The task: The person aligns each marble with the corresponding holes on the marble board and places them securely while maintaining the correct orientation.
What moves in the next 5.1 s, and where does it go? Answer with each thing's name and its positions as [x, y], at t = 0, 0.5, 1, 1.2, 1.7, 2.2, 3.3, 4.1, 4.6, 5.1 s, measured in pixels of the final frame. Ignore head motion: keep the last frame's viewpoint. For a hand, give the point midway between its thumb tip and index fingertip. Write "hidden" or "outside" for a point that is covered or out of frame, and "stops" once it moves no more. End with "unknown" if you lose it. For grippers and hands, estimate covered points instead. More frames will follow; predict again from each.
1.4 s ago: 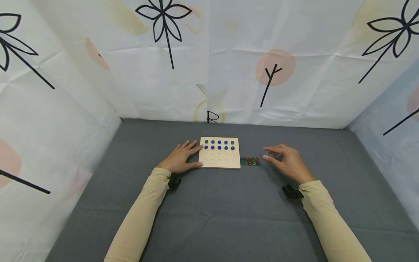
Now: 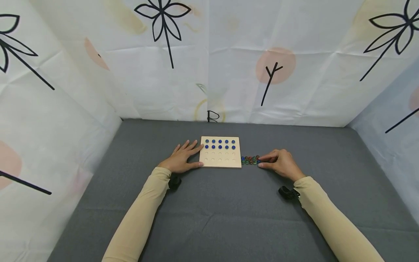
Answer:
blue glass marble: [259, 162] [259, 162] [252, 157] [246, 155] [233, 153] [219, 152] [208, 152] stops
right hand: [260, 164] [259, 163] [252, 159] [246, 157] [232, 155] [219, 153] [206, 152] stops

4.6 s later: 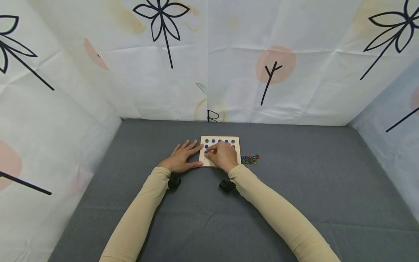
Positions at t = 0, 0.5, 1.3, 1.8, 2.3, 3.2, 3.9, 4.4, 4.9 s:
right hand: [205, 151] [207, 152] [226, 154] [240, 155] [253, 153] [260, 156] stops

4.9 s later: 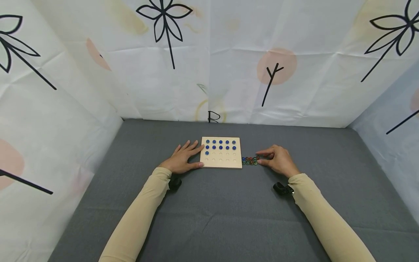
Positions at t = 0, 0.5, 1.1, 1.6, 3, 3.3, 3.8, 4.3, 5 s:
amber-red glass marble: [258, 157] [259, 157] [258, 156] [251, 154] [220, 153] [217, 153] stops
right hand: [258, 158] [258, 159] [258, 157] [249, 154] [218, 154] [215, 153] [213, 153] stops

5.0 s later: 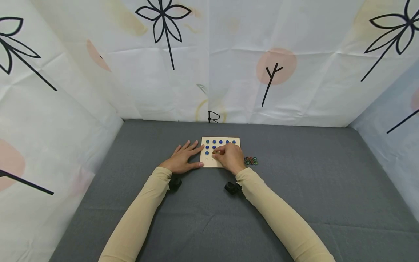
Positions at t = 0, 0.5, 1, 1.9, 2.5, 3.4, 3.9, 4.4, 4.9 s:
right hand: [212, 153] [211, 153] [213, 153] [224, 153] [237, 155] [255, 158] [256, 163] stops

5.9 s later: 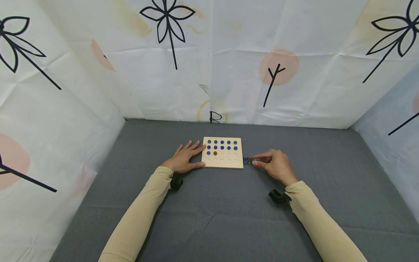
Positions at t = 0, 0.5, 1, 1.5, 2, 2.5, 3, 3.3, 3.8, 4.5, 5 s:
green glass marble: [253, 159] [245, 156] [236, 153] [230, 153] [226, 152] [223, 153] stops
right hand: [254, 161] [244, 158] [235, 155] [228, 153] [224, 153] stops

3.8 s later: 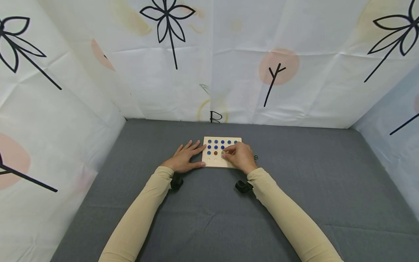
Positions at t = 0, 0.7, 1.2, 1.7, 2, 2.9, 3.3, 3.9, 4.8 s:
right hand: [222, 153] [222, 153] [222, 153] [222, 153] [223, 154] [235, 154] [242, 153] [257, 151] [260, 155]

